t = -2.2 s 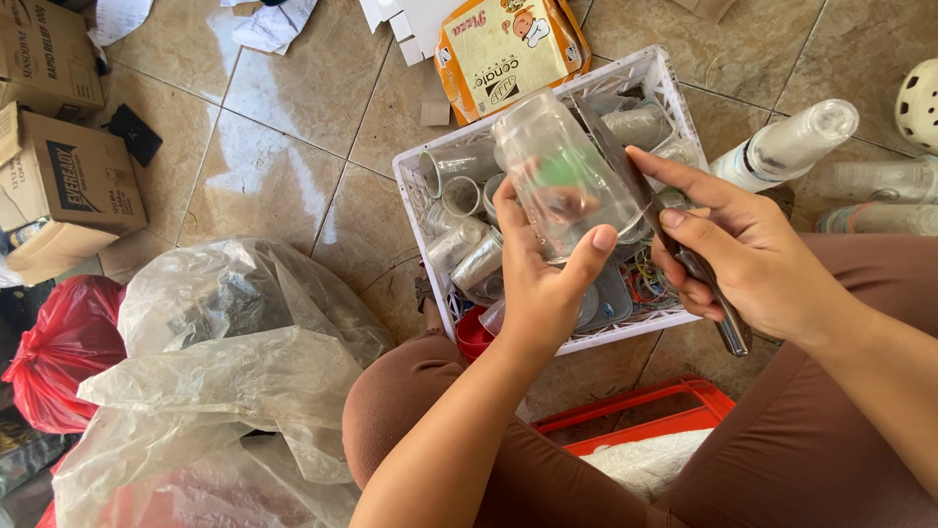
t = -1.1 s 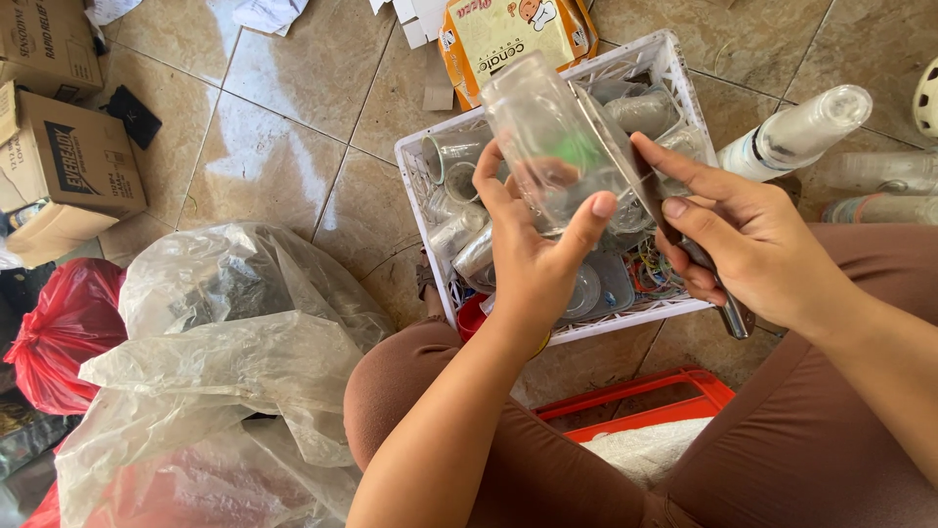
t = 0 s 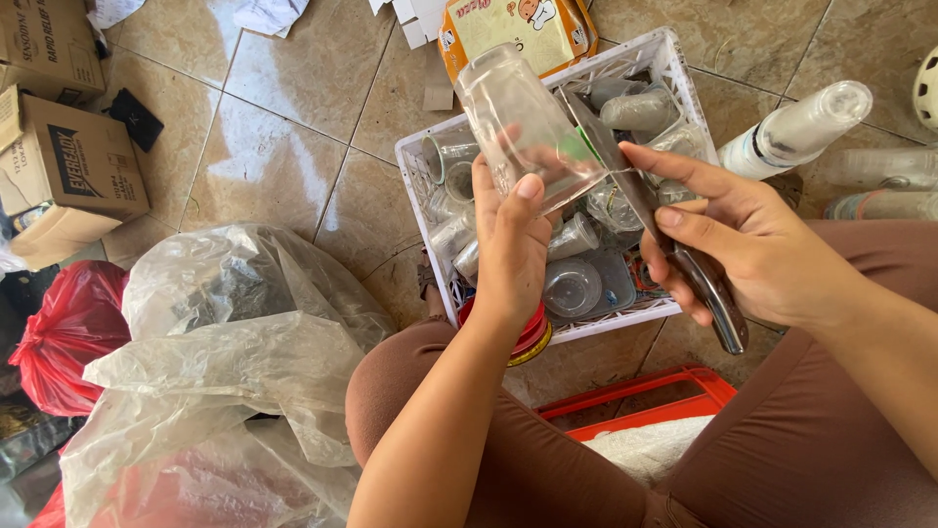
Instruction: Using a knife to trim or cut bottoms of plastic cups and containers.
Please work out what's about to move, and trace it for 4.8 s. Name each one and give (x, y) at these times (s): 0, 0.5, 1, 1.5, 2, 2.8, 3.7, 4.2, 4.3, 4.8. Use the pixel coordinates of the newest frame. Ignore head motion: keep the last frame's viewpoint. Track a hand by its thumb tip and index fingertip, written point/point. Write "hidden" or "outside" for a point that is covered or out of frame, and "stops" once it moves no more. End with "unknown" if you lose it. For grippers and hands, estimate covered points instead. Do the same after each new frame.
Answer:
clear plastic cup: (528, 129) (529, 133) (540, 141) (518, 131) (524, 131) (552, 133) (563, 129) (577, 125) (565, 122) (528, 111)
knife with dark handle: (655, 220) (660, 226) (656, 216) (654, 217) (646, 225) (667, 203) (675, 203) (680, 198) (678, 200) (665, 208)
left hand: (533, 188)/(518, 128) (540, 187)/(517, 124) (564, 191)/(516, 132) (478, 175)/(473, 114) (492, 178)/(454, 110) (526, 202)/(505, 111) (547, 190)/(510, 115) (583, 204)/(513, 111) (578, 198)/(504, 112) (552, 182)/(473, 115)
right hand: (668, 217)/(624, 149) (667, 216)/(621, 154) (665, 215)/(627, 146) (662, 219)/(626, 149) (655, 221)/(615, 157) (675, 199)/(635, 130) (682, 195)/(641, 125) (687, 186)/(646, 121) (685, 188)/(642, 124) (676, 203)/(633, 140)

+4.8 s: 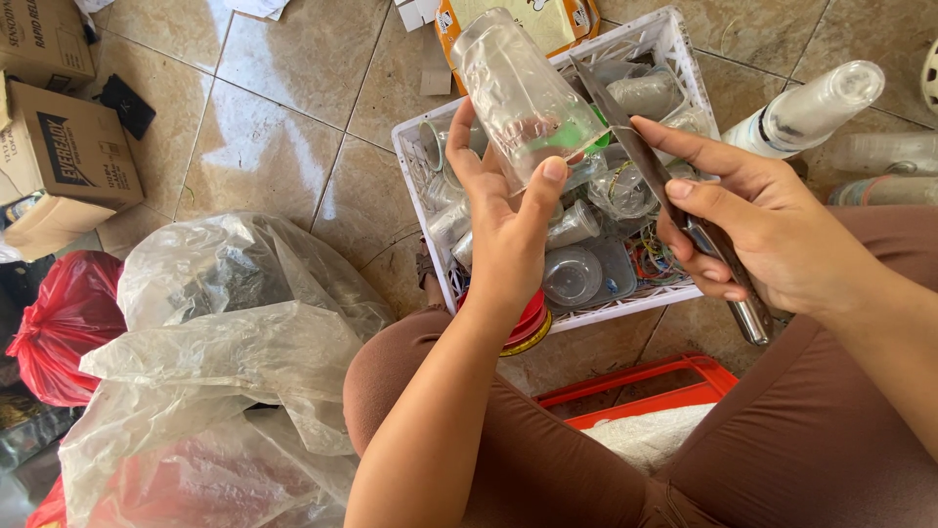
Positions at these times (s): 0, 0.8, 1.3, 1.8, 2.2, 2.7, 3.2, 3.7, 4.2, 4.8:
clear plastic cup: (526, 97) (561, 110) (530, 99) (556, 93) (577, 103) (560, 97) (551, 94) (561, 83) (597, 89) (567, 80)
knife with dark handle: (668, 197) (672, 192) (663, 197) (675, 187) (678, 187) (668, 182) (671, 187) (681, 171) (687, 167) (676, 167)
left hand: (552, 170)/(470, 102) (602, 189)/(482, 102) (559, 173)/(468, 105) (575, 166)/(592, 148) (598, 178)/(516, 102) (596, 168)/(519, 117) (551, 180)/(486, 104) (582, 166)/(494, 80) (595, 171)/(517, 80) (578, 160)/(488, 79)
right hand: (679, 191)/(635, 126) (681, 186)/(642, 113) (673, 195)/(635, 124) (686, 183)/(643, 111) (689, 180)/(648, 107) (680, 182)/(644, 108) (677, 180)/(641, 107) (692, 166)/(657, 92) (694, 165)/(663, 86) (687, 172)/(654, 96)

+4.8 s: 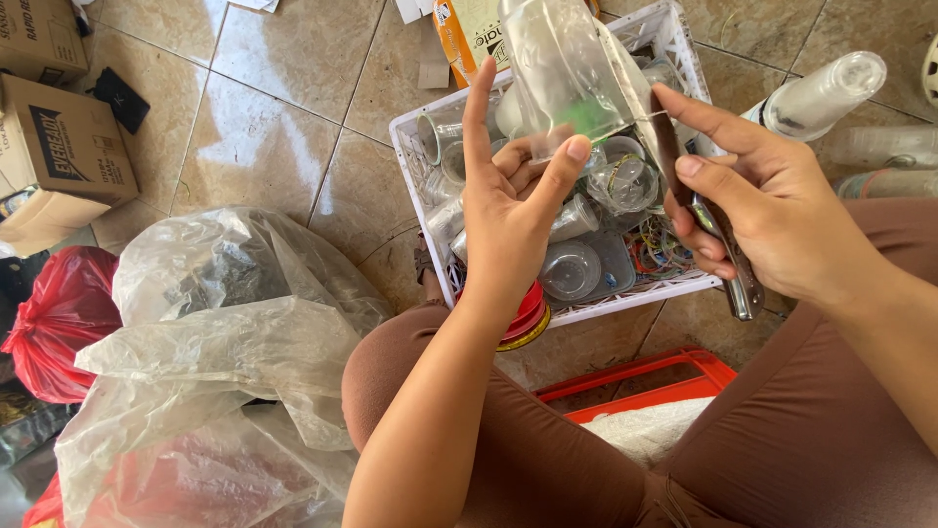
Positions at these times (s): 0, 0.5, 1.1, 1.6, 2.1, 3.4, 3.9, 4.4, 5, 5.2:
clear plastic cup: (566, 73) (582, 79) (554, 77) (566, 77) (572, 80) (575, 90) (558, 87) (586, 93) (547, 88) (555, 82)
knife with dark handle: (676, 161) (677, 161) (653, 181) (664, 169) (666, 168) (675, 165) (670, 165) (670, 159) (660, 169) (670, 159)
left hand: (577, 154)/(486, 72) (600, 163)/(516, 76) (567, 153)/(552, 107) (552, 149)/(543, 90) (563, 145)/(575, 116) (594, 162)/(570, 111) (580, 154)/(560, 108) (609, 169)/(556, 112) (577, 151)/(558, 112) (560, 148)/(567, 104)
right hand: (686, 166)/(653, 89) (690, 166)/(658, 85) (665, 185)/(631, 111) (677, 174)/(644, 94) (681, 169)/(646, 93) (682, 165)/(677, 53) (679, 168)/(674, 53) (680, 164)/(684, 47) (670, 172)/(671, 59) (678, 167)/(682, 47)

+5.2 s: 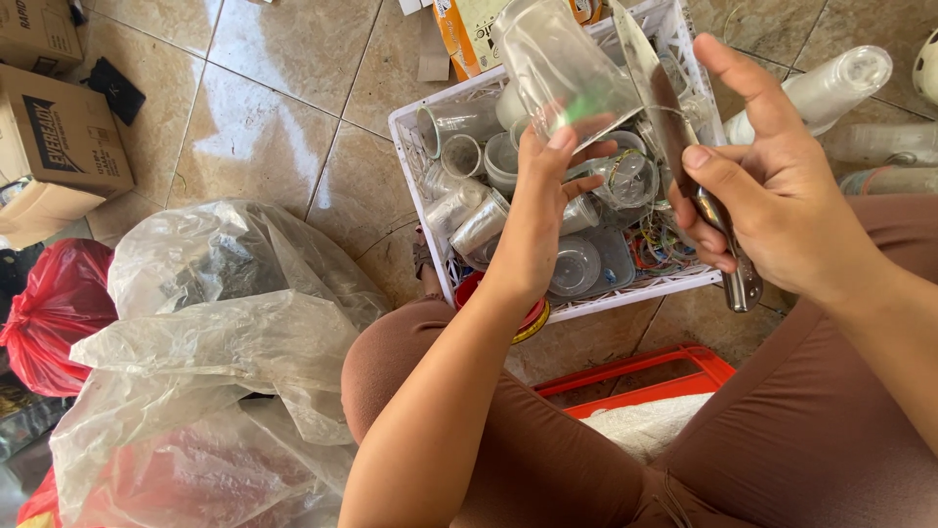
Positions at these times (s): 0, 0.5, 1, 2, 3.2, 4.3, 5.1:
clear plastic cup: (563, 73) (600, 76) (591, 74) (607, 82) (587, 74) (580, 77) (607, 87)
knife with dark handle: (680, 153) (704, 141) (693, 145) (681, 149) (680, 159) (674, 158) (683, 152)
left hand: (568, 141)/(574, 97) (601, 154)/(598, 98) (594, 149)/(585, 93) (619, 159)/(591, 113) (551, 138)/(550, 83) (577, 142)/(531, 86) (621, 159)/(547, 92)
right hand: (689, 161)/(694, 38) (709, 141)/(721, 18) (700, 147)/(707, 25) (694, 155)/(699, 35) (691, 160)/(689, 42) (684, 160)/(684, 50) (692, 155)/(694, 39)

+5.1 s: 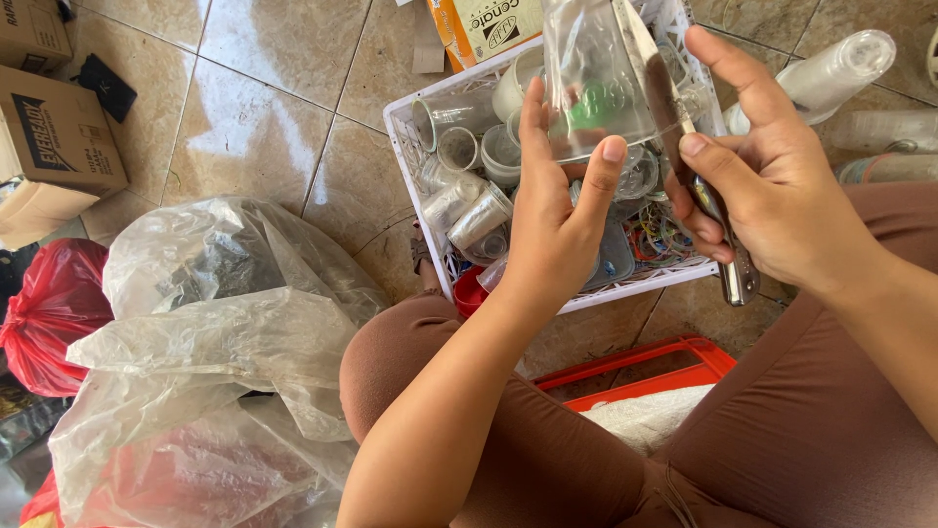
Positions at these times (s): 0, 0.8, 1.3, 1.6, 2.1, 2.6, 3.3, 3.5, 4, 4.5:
clear plastic cup: (598, 79) (565, 72) (558, 67) (538, 66) (581, 73) (609, 83) (605, 78) (588, 75) (604, 79) (590, 72)
knife with dark handle: (677, 144) (665, 151) (671, 149) (661, 155) (670, 144) (670, 142) (670, 140) (669, 146) (672, 141) (738, 131)
left hand: (613, 153)/(538, 86) (596, 139)/(518, 83) (585, 133)/(502, 78) (569, 126)/(477, 73) (613, 143)/(517, 70) (626, 152)/(553, 91) (584, 146)/(580, 98) (584, 143)/(549, 92) (619, 153)/(565, 89) (587, 137)/(533, 88)
right hand: (686, 147)/(687, 28) (673, 159)/(677, 41) (678, 153)/(683, 33) (672, 165)/(672, 41) (679, 153)/(687, 26) (682, 151)/(692, 23) (680, 149)/(697, 18) (678, 153)/(691, 24) (681, 151)/(700, 18) (722, 124)/(742, 11)

